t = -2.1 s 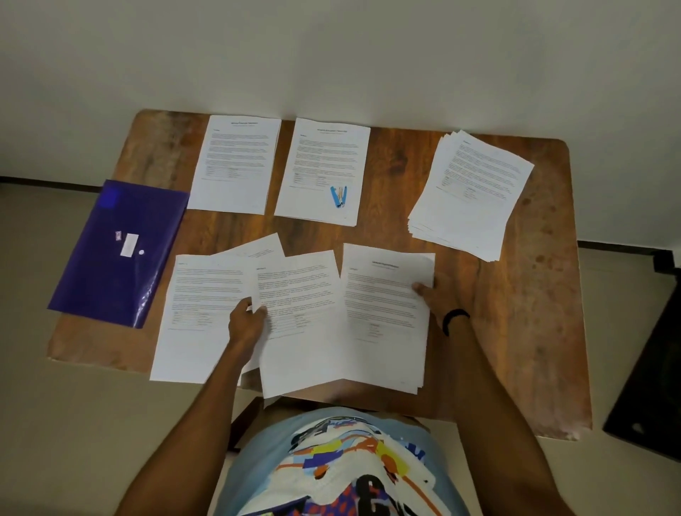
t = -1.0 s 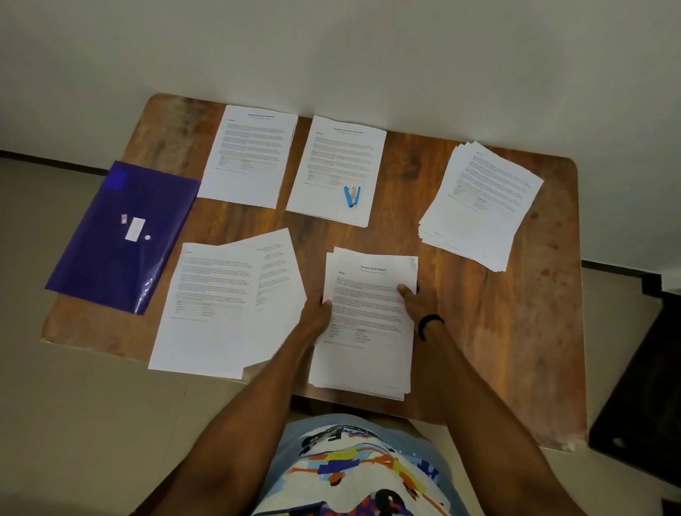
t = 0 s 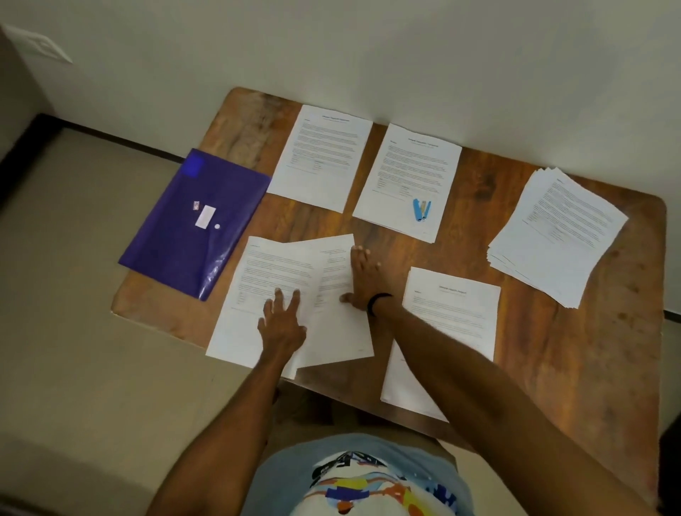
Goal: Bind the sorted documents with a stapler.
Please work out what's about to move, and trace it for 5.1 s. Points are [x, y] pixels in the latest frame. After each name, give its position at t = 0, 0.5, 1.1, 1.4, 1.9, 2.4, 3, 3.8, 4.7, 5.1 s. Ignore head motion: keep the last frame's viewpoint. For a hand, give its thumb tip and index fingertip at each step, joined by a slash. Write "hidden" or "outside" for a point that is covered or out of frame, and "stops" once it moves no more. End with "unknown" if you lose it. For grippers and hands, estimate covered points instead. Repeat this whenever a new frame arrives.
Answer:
stack of printed report pages: [445, 338] [445, 338] [445, 338] [445, 338] [442, 347] [445, 353] [458, 318] [389, 330] [366, 318] [371, 302]
printed paper sheet: [332, 301] [270, 285] [370, 322] [407, 331] [422, 348] [432, 349] [422, 333] [364, 302] hidden hidden
left hand: [306, 324]/[294, 289] [301, 324]/[287, 288] [349, 281]/[346, 279] [336, 293]/[328, 281] [324, 313]/[316, 306] [330, 311]/[323, 305] [349, 311]/[347, 301] [342, 295]/[345, 304] [336, 305]/[332, 298] [339, 293]/[337, 283]
right hand: [338, 295]/[356, 247] [328, 274]/[338, 253] [405, 304]/[410, 294] [436, 309]/[475, 294] [451, 315]/[492, 278] [461, 319]/[465, 296] [493, 310]/[467, 280] [401, 298]/[395, 288] [392, 270]/[427, 255] [389, 300]/[388, 292]

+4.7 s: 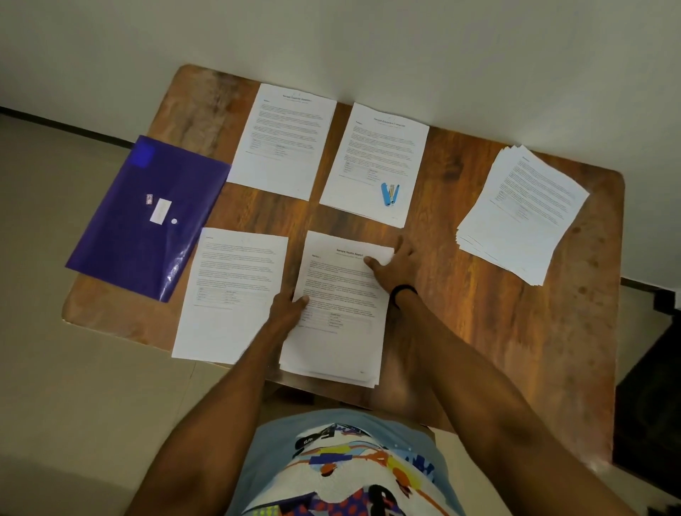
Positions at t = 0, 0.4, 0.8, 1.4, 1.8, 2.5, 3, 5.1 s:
stack of printed report pages: [338, 309] [342, 294] [389, 309] [304, 296] [284, 300] [283, 296] [288, 300] [324, 271]
printed paper sheet: [231, 295] [231, 295] [234, 295] [260, 293] hidden hidden hidden hidden
left hand: [308, 297]/[304, 289] [309, 286]/[307, 275] [268, 306]/[256, 276] [237, 280]/[240, 281] [261, 289]/[242, 275] [268, 298]/[244, 278] [267, 297]/[244, 279] [284, 260]/[276, 247]
right hand: [363, 258]/[398, 241] [361, 289]/[360, 281] [405, 309]/[401, 284] [327, 298]/[330, 281] [314, 287]/[329, 276] [302, 289]/[332, 280] [311, 290]/[328, 284] [346, 285]/[358, 264]

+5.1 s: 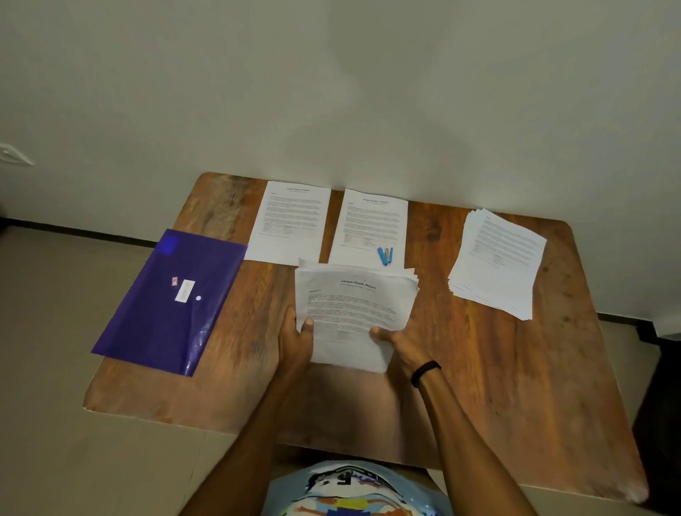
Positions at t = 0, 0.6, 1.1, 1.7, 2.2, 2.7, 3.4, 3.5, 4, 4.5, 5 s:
stack of printed report pages: [353, 316] [369, 319] [385, 312] [388, 331] [380, 331] [387, 294] [370, 310] [373, 306] [369, 306] [377, 323] [370, 329]
left hand: [309, 318]/[299, 309] [329, 318]/[358, 318] [337, 310]/[342, 307] [356, 252]/[351, 247] [346, 249]/[345, 245] [347, 283]/[352, 276] [355, 339]/[368, 342] [358, 334]/[371, 336] [333, 308]/[343, 308] [327, 229]/[337, 223] [343, 246]/[336, 236]
right hand: [368, 332]/[375, 313] [389, 335]/[395, 322] [410, 320]/[411, 301] [410, 331]/[397, 312] [410, 306]/[399, 296] [415, 295]/[413, 287] [400, 326]/[402, 320] [400, 325]/[404, 317] [399, 318]/[398, 307] [406, 324]/[393, 298] [412, 291]/[408, 281]

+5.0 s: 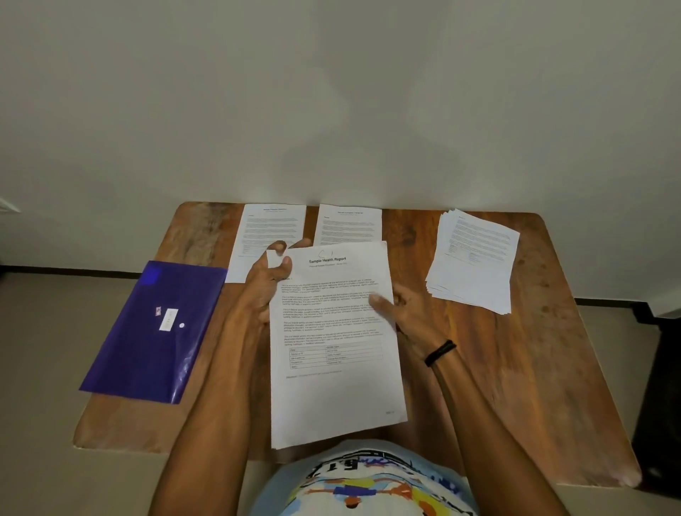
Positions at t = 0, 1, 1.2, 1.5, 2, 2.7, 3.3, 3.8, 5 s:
stack of printed report pages: [334, 340] [330, 347] [333, 348] [338, 328] [336, 331] [340, 299] [345, 322] [342, 314] [312, 296]
left hand: [301, 263]/[293, 254] [303, 262]/[296, 256] [304, 263]/[296, 256] [298, 252]/[293, 243] [277, 233]/[303, 239] [302, 274]/[309, 268] [285, 220]/[299, 229] [290, 241]/[298, 241] [283, 274]/[287, 285]
right hand: [371, 299]/[369, 289] [384, 255]/[378, 257] [400, 251]/[382, 256] [365, 307]/[355, 292] [358, 321]/[350, 294] [356, 296]/[362, 269] [366, 313]/[364, 276] [360, 309]/[360, 282] [355, 266]/[369, 258]

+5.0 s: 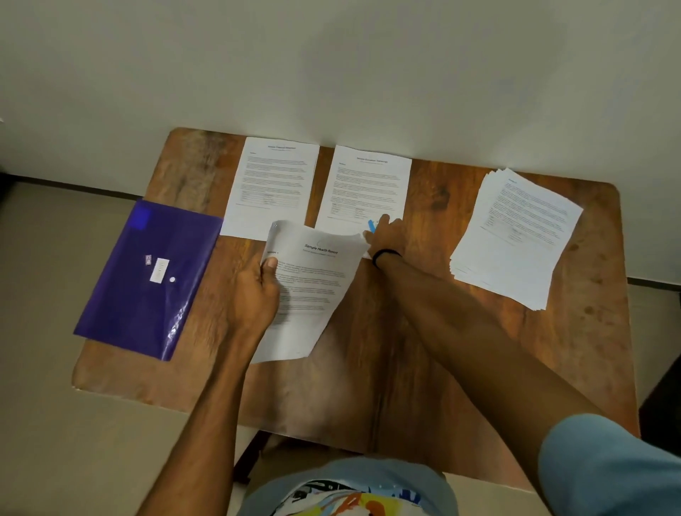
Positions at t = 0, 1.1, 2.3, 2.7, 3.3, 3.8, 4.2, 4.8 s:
stack of printed report pages: [303, 287] [245, 366] [225, 372] [280, 369] [294, 341] [366, 314] [417, 280] [486, 236]
small blue stapler: [375, 227] [339, 270] [365, 295] [399, 361] [390, 333] hidden hidden hidden
fanned pile of printed papers: [516, 237] [516, 237] [516, 237] [516, 237] [516, 237] [516, 237] [521, 238] [575, 271]
left hand: [269, 258]/[274, 272] [281, 272]/[281, 272] [260, 274]/[261, 289] [253, 277]/[259, 282] [260, 268]/[265, 271] [330, 261]/[335, 263] [363, 239]/[361, 250] [443, 198]/[434, 200]
right hand: [367, 231]/[385, 223] [324, 277]/[328, 254] [349, 302]/[356, 286] [391, 361]/[415, 355] [380, 330]/[397, 334] [466, 281]/[479, 289] [461, 233]/[490, 229] [521, 268]/[550, 264]

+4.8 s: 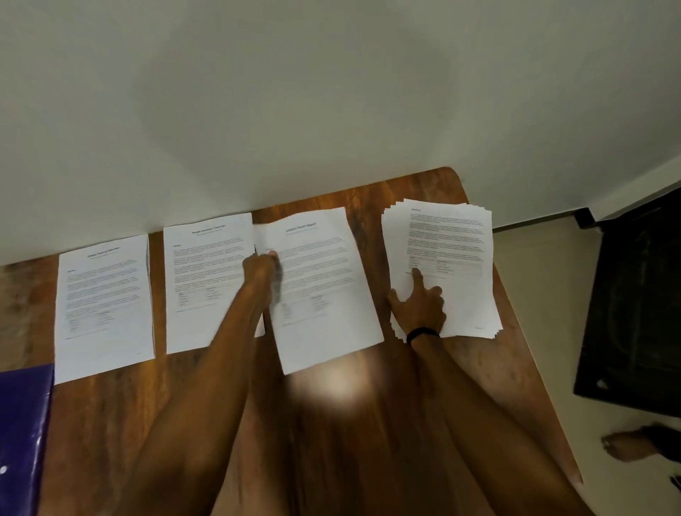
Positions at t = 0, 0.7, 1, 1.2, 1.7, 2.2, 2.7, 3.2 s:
stack of printed report pages: [319, 289] [318, 266] [305, 263] [308, 263] [317, 264] stops
fanned pile of printed papers: [442, 270] [440, 269] [440, 269] [440, 269] [440, 269] [435, 272] [433, 275] [318, 379]
left hand: [276, 255]/[273, 258] [331, 315]/[303, 276] [319, 310]/[289, 271] [318, 310]/[290, 270] [338, 292]/[318, 268] [407, 320]/[398, 305] [408, 322]/[396, 313] [282, 398]/[278, 375]
right hand: [390, 289]/[417, 271] [330, 257]/[343, 231] [316, 262]/[335, 240] [334, 263]/[349, 247] [420, 266]/[431, 257] [436, 291]/[489, 301] [445, 299]/[453, 289] [354, 410]/[353, 390]

